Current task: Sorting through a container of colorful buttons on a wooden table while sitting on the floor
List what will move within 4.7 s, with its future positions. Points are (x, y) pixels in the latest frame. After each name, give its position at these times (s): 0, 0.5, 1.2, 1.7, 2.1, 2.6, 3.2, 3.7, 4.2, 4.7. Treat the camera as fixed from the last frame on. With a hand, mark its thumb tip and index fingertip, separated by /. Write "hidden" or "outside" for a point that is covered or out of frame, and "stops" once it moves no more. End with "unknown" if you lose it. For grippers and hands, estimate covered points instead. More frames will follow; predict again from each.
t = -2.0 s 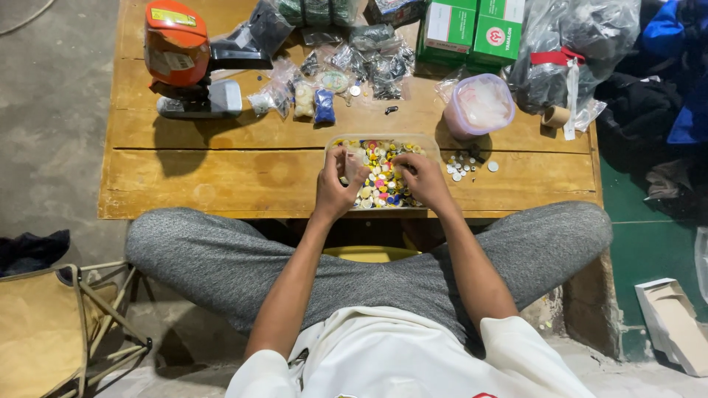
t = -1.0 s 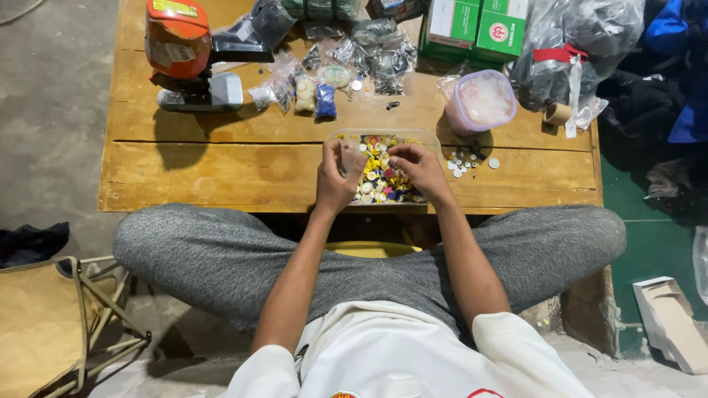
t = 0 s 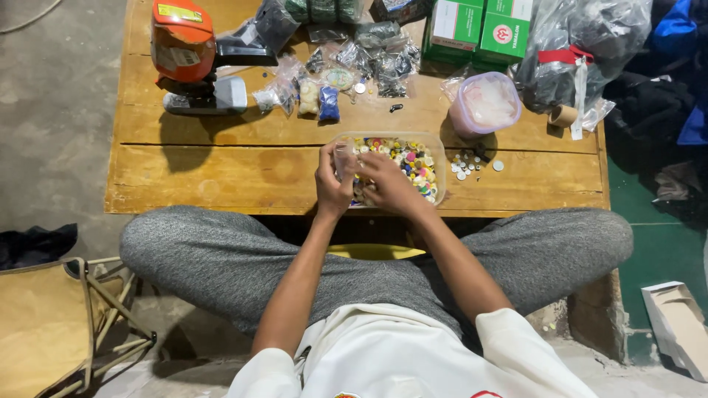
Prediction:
small clear plastic bag of pale buttons: (345, 163) (348, 165) (352, 166) (352, 165) (352, 165) (360, 169) (375, 179) (355, 168) stops
left hand: (352, 155)/(343, 142) (363, 160)/(350, 147) (367, 162)/(354, 149) (367, 162)/(354, 148) (367, 161)/(354, 147) (381, 173)/(367, 155) (389, 188)/(381, 165) (371, 168)/(362, 147) stops
right hand: (361, 188)/(347, 170) (391, 172)/(384, 164) (395, 159)/(394, 152) (410, 146)/(404, 144) (402, 159)/(400, 147) (402, 169)/(399, 161) (385, 167)/(383, 161) (387, 160)/(383, 153) (379, 188)/(371, 178) (395, 166)/(390, 152)

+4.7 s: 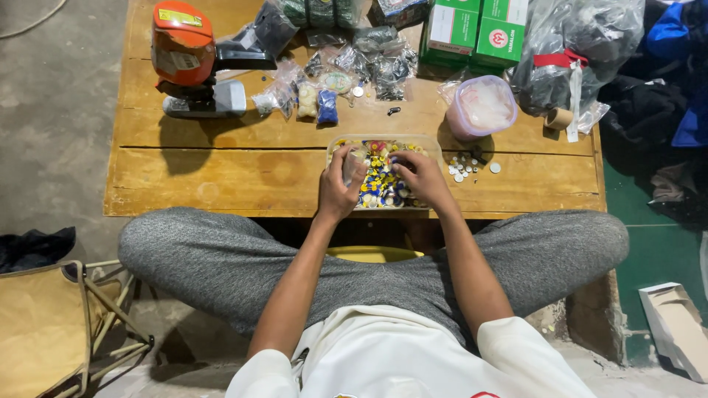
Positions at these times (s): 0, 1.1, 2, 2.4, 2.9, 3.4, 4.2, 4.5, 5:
small clear plastic bag of pale buttons: (353, 167) (357, 166) (356, 167) (357, 167) (370, 173) (375, 178) (353, 166) (356, 169) (358, 170)
left hand: (368, 167)/(358, 147) (372, 167)/(361, 147) (373, 168)/(361, 147) (374, 168)/(362, 147) (384, 182)/(373, 159) (388, 188)/(379, 162) (365, 161)/(361, 151) (371, 166)/(361, 154) (373, 167)/(362, 152)
right hand: (393, 168)/(388, 154) (398, 162)/(391, 147) (394, 167)/(390, 158) (392, 168)/(386, 158) (395, 162)/(393, 155) (385, 166)/(385, 159) (380, 185)/(376, 167) (388, 174)/(382, 158) (384, 173)/(386, 164)

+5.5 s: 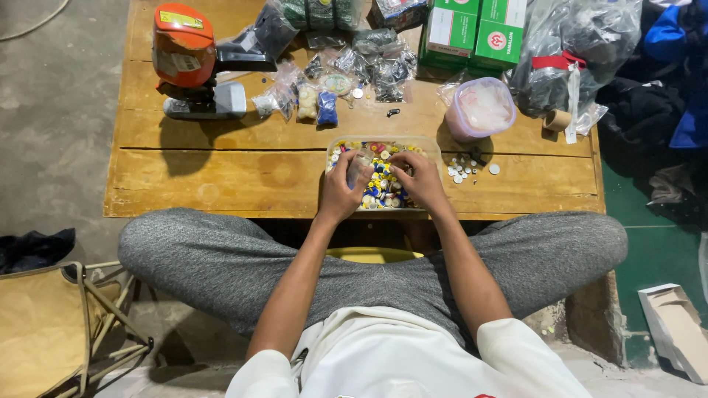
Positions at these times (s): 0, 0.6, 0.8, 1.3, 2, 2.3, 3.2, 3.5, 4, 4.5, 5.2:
small clear plastic bag of pale buttons: (358, 171) (358, 171) (358, 171) (358, 171) (358, 171) (360, 171) (359, 170) (359, 171) (360, 171) (364, 171) (373, 176)
left hand: (373, 168)/(364, 154) (373, 170)/(364, 154) (373, 169)/(364, 154) (374, 170)/(365, 155) (374, 169)/(365, 155) (375, 169)/(364, 155) (373, 168)/(366, 155) (375, 169)/(366, 155) (376, 169)/(367, 156) (379, 174)/(368, 157) (385, 185)/(377, 163)
right hand: (391, 169)/(388, 159) (396, 168)/(388, 156) (395, 167)/(389, 156) (397, 165)/(391, 154) (394, 166)/(394, 154) (394, 165)/(400, 153) (386, 177)/(386, 170) (392, 170)/(389, 161) (399, 158)/(398, 150) (399, 155)/(401, 143) (388, 163)/(385, 159)

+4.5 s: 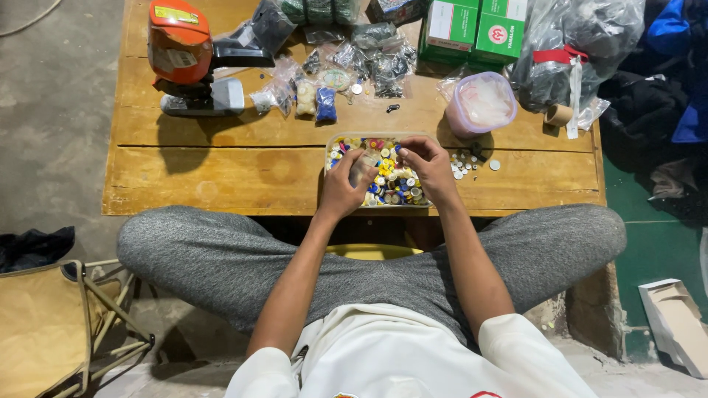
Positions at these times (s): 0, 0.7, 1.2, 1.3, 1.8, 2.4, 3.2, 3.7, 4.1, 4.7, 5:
small clear plastic bag of pale buttons: (363, 168) (372, 173) (377, 166) (380, 165) (384, 164) (383, 160) (386, 156) (382, 156) (381, 158) (377, 159) (368, 170)
left hand: (379, 170)/(367, 153) (385, 181)/(377, 160) (383, 185)/(375, 154) (379, 184)/(378, 161) (376, 176)/(378, 170) (377, 177)/(374, 160) (380, 173)/(372, 158) (373, 170)/(364, 156) (368, 168)/(365, 162) (388, 182)/(364, 136) (384, 183)/(376, 151)
right hand: (398, 151)/(401, 139) (388, 159)/(384, 155) (393, 162)/(390, 156) (396, 157)/(392, 152) (396, 160)/(394, 154) (398, 157)/(398, 149) (404, 155)/(402, 147) (400, 156)/(398, 147) (402, 159)/(399, 152) (395, 171)/(388, 157) (385, 175)/(380, 168)

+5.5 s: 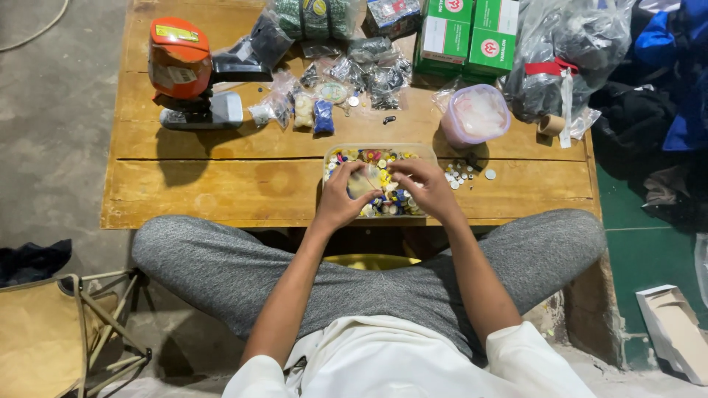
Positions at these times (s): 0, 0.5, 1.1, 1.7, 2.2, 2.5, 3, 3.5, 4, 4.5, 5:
right hand: (393, 177)/(386, 166) (382, 191)/(378, 171) (386, 177)/(384, 172) (390, 161)/(384, 159) (394, 164)/(384, 156) (391, 178)/(384, 169) (383, 185)/(383, 179) (379, 185)/(378, 178) (383, 189)/(383, 169) (388, 183)/(383, 173) (385, 180)/(384, 168)

